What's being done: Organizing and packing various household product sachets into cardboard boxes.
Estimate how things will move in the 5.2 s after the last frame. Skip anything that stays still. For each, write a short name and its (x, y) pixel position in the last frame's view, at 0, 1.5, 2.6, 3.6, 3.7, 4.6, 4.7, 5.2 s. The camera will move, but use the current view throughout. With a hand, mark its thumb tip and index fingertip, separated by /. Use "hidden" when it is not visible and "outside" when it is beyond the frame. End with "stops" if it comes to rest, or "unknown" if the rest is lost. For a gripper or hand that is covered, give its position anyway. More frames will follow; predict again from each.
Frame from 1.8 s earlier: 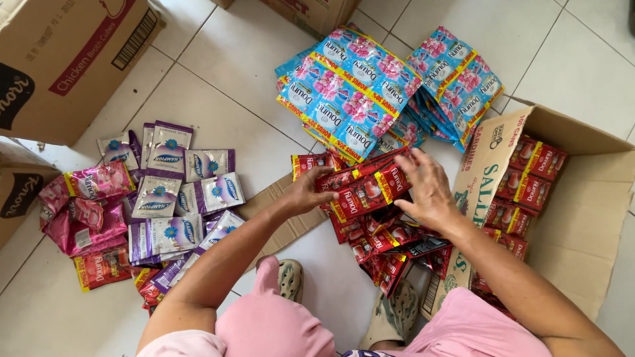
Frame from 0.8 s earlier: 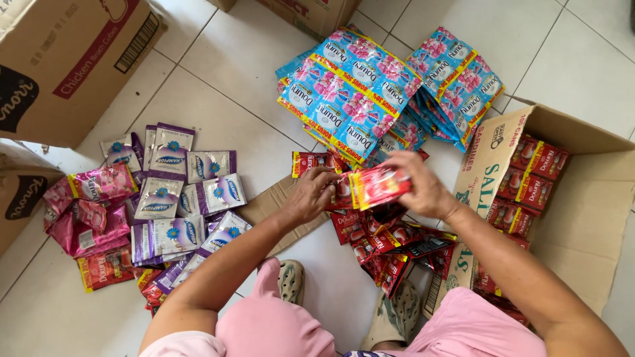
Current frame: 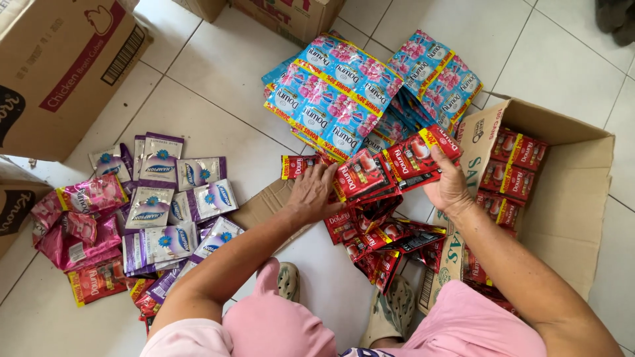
red Downy sachet strip: (395, 166) (339, 185) (340, 195) (554, 195) (577, 198) (535, 215) (531, 217) (506, 214)
left hand: (342, 209)/(333, 165) (328, 186)/(324, 166) (328, 201)/(330, 183) (534, 208)/(533, 167) (554, 209)/(548, 170) (508, 213)/(549, 187) (499, 216)/(531, 187) (477, 222)/(502, 195)
right hand: (436, 146)/(427, 134) (349, 211)/(329, 191) (378, 173)/(368, 166) (588, 193)/(580, 162) (608, 194)/(598, 167) (500, 206)/(493, 196) (502, 200)/(500, 190) (532, 211)/(544, 215)

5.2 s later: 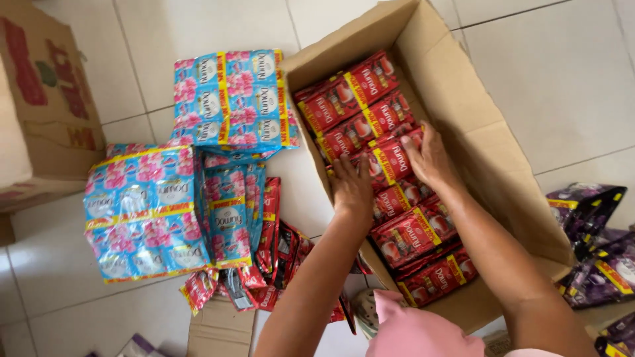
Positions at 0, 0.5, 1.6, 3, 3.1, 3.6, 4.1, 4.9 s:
red Downy sachet strip: hidden hidden (277, 300) outside (155, 354) (128, 342) outside outside
left hand: (361, 201)/(361, 154) (313, 232)/(321, 214) (256, 339)/(260, 319) (213, 354)/(212, 329) (210, 349)/(211, 322) (158, 340)/(149, 327) (25, 352)/(9, 346) outside
right hand: (403, 137)/(423, 120) (406, 127)/(429, 111) (283, 298)/(277, 290) outside outside outside outside (169, 351)/(148, 299)

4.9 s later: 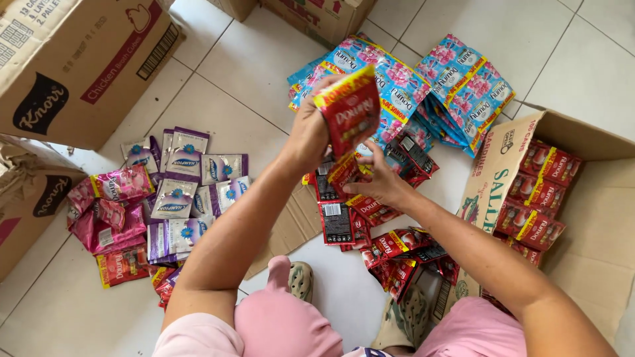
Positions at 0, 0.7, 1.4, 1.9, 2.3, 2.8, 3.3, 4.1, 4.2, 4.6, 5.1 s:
red Downy sachet strip: (349, 159) (393, 150) (406, 130) (412, 129) (411, 131) (404, 126) (403, 153) (360, 171) (360, 171) (365, 173) (343, 207)
left hand: (342, 94)/(350, 82) (342, 146)/(374, 153) (346, 186)/(345, 185) (354, 184)/(361, 175) (361, 185)/(368, 176) (339, 175)/(346, 167) (354, 188)/(362, 181) (274, 183)/(270, 176) (271, 182)/(266, 178) (204, 182)/(199, 182) (230, 197)/(231, 183)
right hand: (346, 187)/(360, 148) (439, 111)/(414, 104) (372, 243)/(390, 219) (365, 244)/(385, 223) (356, 244)/(369, 225) (397, 197)/(382, 197) (401, 174)/(379, 171) (482, 155)/(481, 144) (479, 158)/(481, 148) (526, 175)/(543, 173) (456, 210)/(465, 200)

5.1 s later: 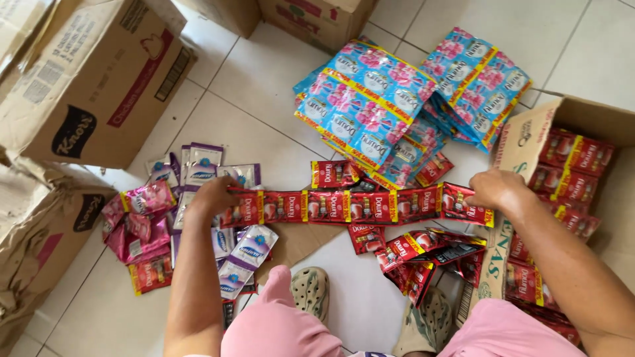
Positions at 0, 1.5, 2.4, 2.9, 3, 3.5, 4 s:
red Downy sachet strip: (347, 206) (376, 212) (378, 220) (323, 215) (323, 219) (333, 220) (335, 238)
left hand: (238, 202)/(238, 188) (302, 216)/(315, 189) (348, 226)/(363, 193) (319, 180)/(329, 175) (310, 181)/(321, 180) (325, 244)/(335, 197) (321, 250)/(337, 236)
right hand: (464, 204)/(475, 193) (434, 198)/(442, 184) (454, 231)/(455, 231) (336, 219)/(338, 218) (337, 230)/(334, 220) (364, 242)/(338, 220) (368, 225)/(349, 218)

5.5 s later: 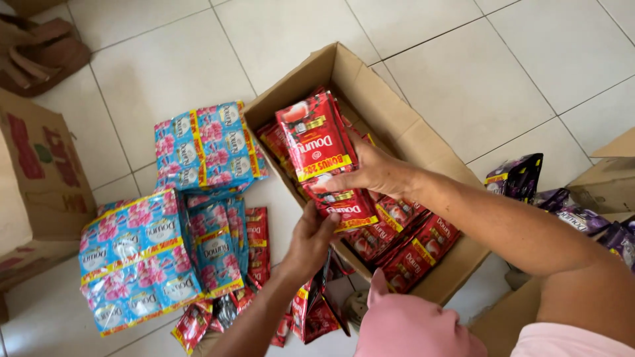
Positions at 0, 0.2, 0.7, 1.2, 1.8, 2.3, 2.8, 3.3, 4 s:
red Downy sachet strip: (325, 164) (363, 152) (376, 104) (348, 100) (365, 97) stops
red Downy sachet strip: (316, 305) (316, 305) (316, 305) (316, 305) (316, 305) (316, 305) (332, 265) (327, 269) (240, 311)
left hand: (337, 215)/(333, 197) (369, 194)/(352, 175) (390, 113)/(356, 105) (356, 101)/(331, 93) (324, 146)/(328, 140) (274, 292)/(275, 279) (319, 316)/(300, 282) (300, 328)/(292, 292) outside
right hand: (325, 186)/(311, 138) (363, 164)/(360, 123) (397, 125)/(397, 89) (363, 114)/(363, 89) (345, 121)/(343, 105) (283, 255)/(270, 249) (337, 239)/(321, 229) (309, 226)/(301, 222) (229, 257)/(212, 245)

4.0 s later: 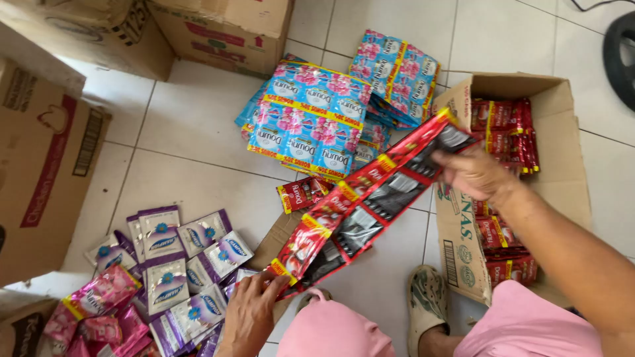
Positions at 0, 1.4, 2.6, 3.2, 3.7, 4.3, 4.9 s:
red Downy sachet strip: (362, 203) (346, 208) (368, 149) (406, 115) (348, 187) (323, 206) (319, 208)
left hand: (277, 300)/(286, 276) (356, 181)/(360, 172) (320, 256)/(291, 210) (287, 230)/(277, 220) (253, 238)/(254, 233) (246, 225)/(248, 223) (243, 224)/(247, 224)
right hand: (434, 154)/(424, 136) (378, 152)/(361, 147) (430, 74)/(437, 55) (495, 41)/(508, 20) (421, 97)/(419, 92) (385, 182)/(385, 167) (347, 221)/(331, 201)

